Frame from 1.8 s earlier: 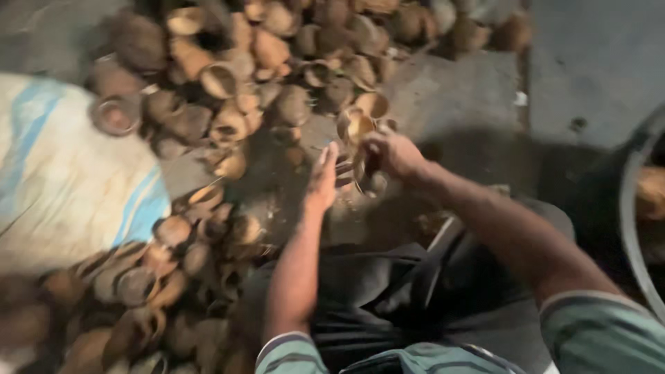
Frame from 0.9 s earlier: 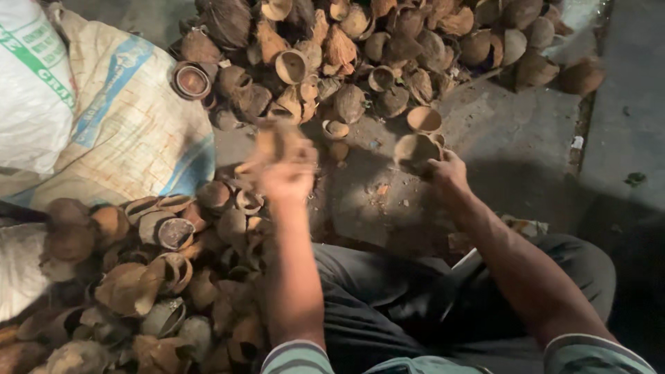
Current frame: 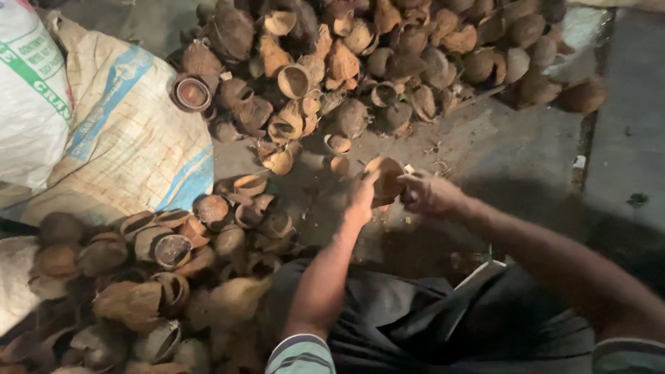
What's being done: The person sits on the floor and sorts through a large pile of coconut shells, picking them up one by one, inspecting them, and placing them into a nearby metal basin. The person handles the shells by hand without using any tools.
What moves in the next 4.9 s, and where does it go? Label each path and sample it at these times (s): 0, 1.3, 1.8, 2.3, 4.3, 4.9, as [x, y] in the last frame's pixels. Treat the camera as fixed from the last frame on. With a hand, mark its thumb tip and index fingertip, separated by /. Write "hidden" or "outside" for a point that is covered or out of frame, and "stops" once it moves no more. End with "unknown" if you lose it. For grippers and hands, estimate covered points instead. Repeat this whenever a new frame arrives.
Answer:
small dark coconut shell cup: hidden hidden hidden [431, 176] [401, 216] [401, 216]
large dark husked coconut: [231, 33] [231, 33] [231, 33] [231, 33] [268, 73] [270, 88]
left hand: [373, 170]/[374, 167] [225, 185]/[256, 161] [278, 112]/[274, 112] [271, 51]/[258, 50] [247, 80]/[228, 86] [269, 90]/[245, 102]
right hand: [411, 194]/[404, 174] [474, 136]/[446, 132] [430, 203]/[433, 165] [420, 218]/[413, 172] unknown

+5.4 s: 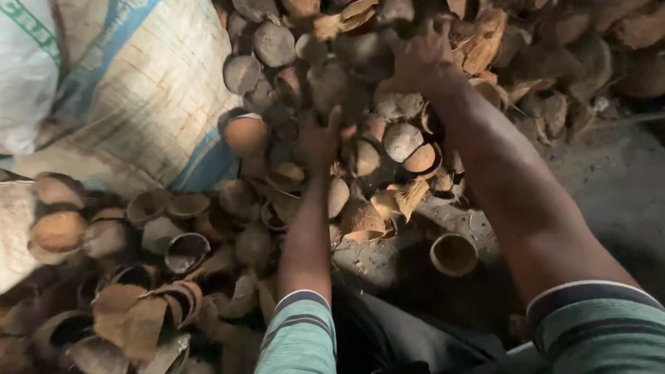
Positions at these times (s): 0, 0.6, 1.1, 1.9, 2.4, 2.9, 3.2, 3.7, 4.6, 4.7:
grey-brown coconut shell: hidden hidden hidden hidden [346, 235] [236, 229] [91, 313] [119, 281] stops
round grey coconut shell: hidden hidden hidden hidden hidden [469, 295] [354, 240] outside stops
large dark husked coconut: [352, 113] [363, 141] stops
left hand: [343, 112]/[313, 113] [455, 198]/[429, 168] [364, 171]/[349, 168] [357, 181]/[351, 178] [350, 198]/[341, 176] [220, 206]/[240, 179] [255, 193]/[281, 180] [392, 235]/[385, 229] [268, 188]/[279, 172] [321, 188]/[325, 172]
right hand: [379, 90]/[389, 25] [479, 201]/[482, 154] [571, 219]/[572, 207] [485, 282]/[490, 250] [431, 311]/[429, 264] [465, 248]/[463, 213] [415, 209]/[401, 184] [414, 201]/[415, 180] [473, 215]/[472, 212] [463, 219]/[462, 215]

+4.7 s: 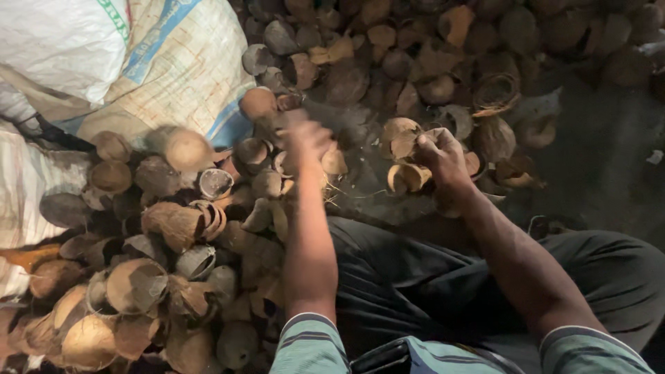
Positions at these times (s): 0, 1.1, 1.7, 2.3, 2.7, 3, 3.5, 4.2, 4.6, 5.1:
oval fibrous coconut husk: [495, 140] [495, 140] [495, 140] [495, 140] [495, 140] [495, 140] [483, 128] [340, 116] [341, 122] [221, 205]
broken grey coconut shell: [453, 121] [453, 121] [453, 121] [453, 121] [438, 135] [409, 140] [210, 146] [269, 144] stops
reddish coconut half shell: hidden hidden hidden hidden hidden hidden hidden [449, 153] [451, 129] [416, 138]
left hand: [309, 126]/[313, 119] [355, 124]/[357, 127] [374, 145]/[372, 129] [359, 116]/[344, 101] [382, 123]/[375, 122] [400, 123]/[403, 122] [279, 127]/[309, 112] [322, 114]/[335, 105] [314, 119]/[339, 108] [356, 115]/[365, 116]
right hand: [422, 138]/[422, 138] [421, 156]/[418, 146] [443, 130]/[442, 119] [367, 174]/[364, 149] [441, 135]/[452, 113] [430, 152]/[436, 126] [472, 141]/[500, 117] [444, 156]/[448, 133] [465, 128]/[454, 118] [422, 142]/[430, 128]

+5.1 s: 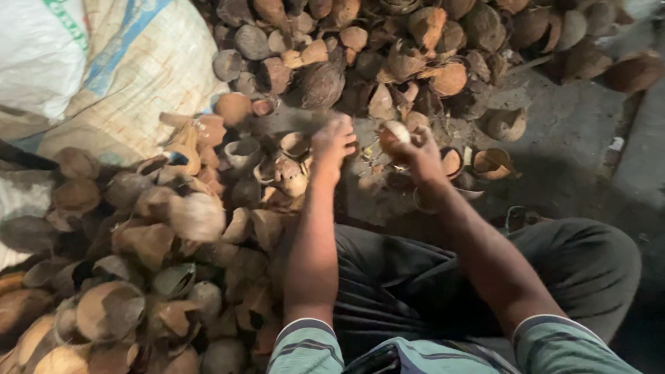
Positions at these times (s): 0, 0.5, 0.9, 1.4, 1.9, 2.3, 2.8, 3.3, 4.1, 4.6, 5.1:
small dark coconut shell cup: [426, 197] [426, 197] [426, 197] [426, 197] [426, 197] [426, 197] [426, 197] [426, 197] [443, 177] [296, 185] hidden
oval fibrous coconut husk: [197, 216] [270, 186] stops
reddish coconut half shell: [395, 137] [377, 145] [387, 153] [272, 160] hidden hidden hidden hidden hidden hidden hidden
jagged orange coconut shell: [492, 163] [492, 163] [492, 163] [492, 163] [492, 163] [492, 163] [492, 163] [492, 163] [492, 163] [491, 148] [265, 199]
tan coconut shell with eye hole: hidden hidden hidden hidden hidden [436, 127] [431, 127] [416, 105] [217, 174] stops
left hand: [334, 116]/[343, 117] [370, 127]/[373, 123] [386, 138]/[382, 127] [305, 128]/[311, 128] [371, 135]/[365, 135] [393, 155]/[382, 144] [386, 159]/[391, 149] [373, 149]/[368, 146] [331, 149]/[328, 151] [364, 134]/[353, 122] [399, 200]/[394, 198]
right hand: [401, 141]/[408, 126] [404, 139]/[396, 133] [391, 163]/[384, 153] [362, 175]/[362, 138] [445, 136]/[448, 131] [435, 152]/[443, 142] [441, 134]/[446, 127] [431, 114]/[434, 111] [439, 170]/[440, 155] [451, 142]/[464, 136] [389, 126]/[397, 99]

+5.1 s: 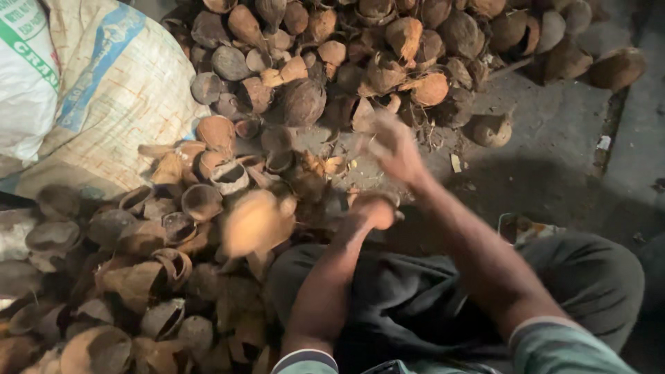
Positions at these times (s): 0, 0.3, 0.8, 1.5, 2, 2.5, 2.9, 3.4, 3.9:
jagged orange coconut shell: [255, 223] [209, 311] hidden hidden hidden hidden hidden hidden hidden
brown coconut shell bowl: hidden [429, 96] [400, 156] [403, 165] [373, 150] [373, 144] [254, 131] [208, 204] [208, 204]
chipped grey coconut half shell: hidden hidden [449, 150] [449, 150] [449, 150] [445, 136] [421, 144] [360, 157] [180, 230]
left hand: [391, 214]/[387, 212] [380, 184]/[377, 180] [379, 147]/[375, 149] [392, 153]/[393, 146] [363, 146]/[356, 138] [375, 159]/[369, 153] [275, 149]/[261, 148] [296, 145]/[271, 139] [291, 134]/[267, 126]
right hand: [376, 142]/[382, 114] [411, 111]/[424, 92] [395, 179]/[396, 169] [422, 175]/[423, 158] [581, 165]/[558, 147] [452, 161]/[452, 152] [428, 165]/[431, 159] [375, 177]/[372, 161] [395, 147]/[395, 139]

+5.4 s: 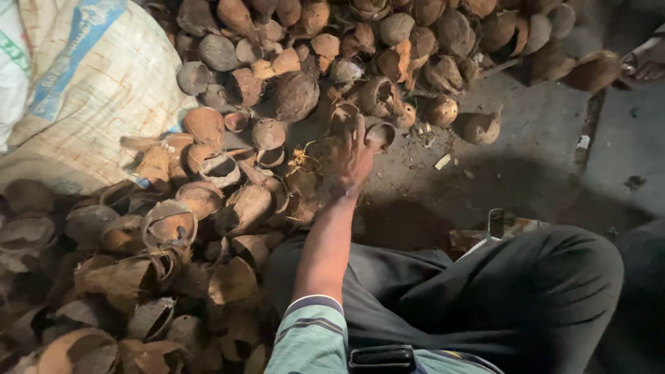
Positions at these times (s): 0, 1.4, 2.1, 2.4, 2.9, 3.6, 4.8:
fibrous hollow coconut shell: [378, 97] [378, 97] [354, 122] [341, 131] [308, 130] hidden hidden
dried coconut kernel piece: hidden hidden [368, 124] [358, 136] [377, 141] [396, 153] hidden
left hand: [375, 143]/[368, 127] [219, 147]/[227, 142] [342, 123]/[335, 132] [323, 119]/[322, 116] [287, 124]/[300, 116] [324, 119]/[313, 115] [334, 162]/[336, 153]
right hand: [585, 209]/[607, 186] [379, 135]/[381, 124] [373, 146]/[373, 138] [383, 152]/[398, 137] [379, 161]/[379, 156] [441, 153]/[445, 128] [394, 174]/[389, 150]

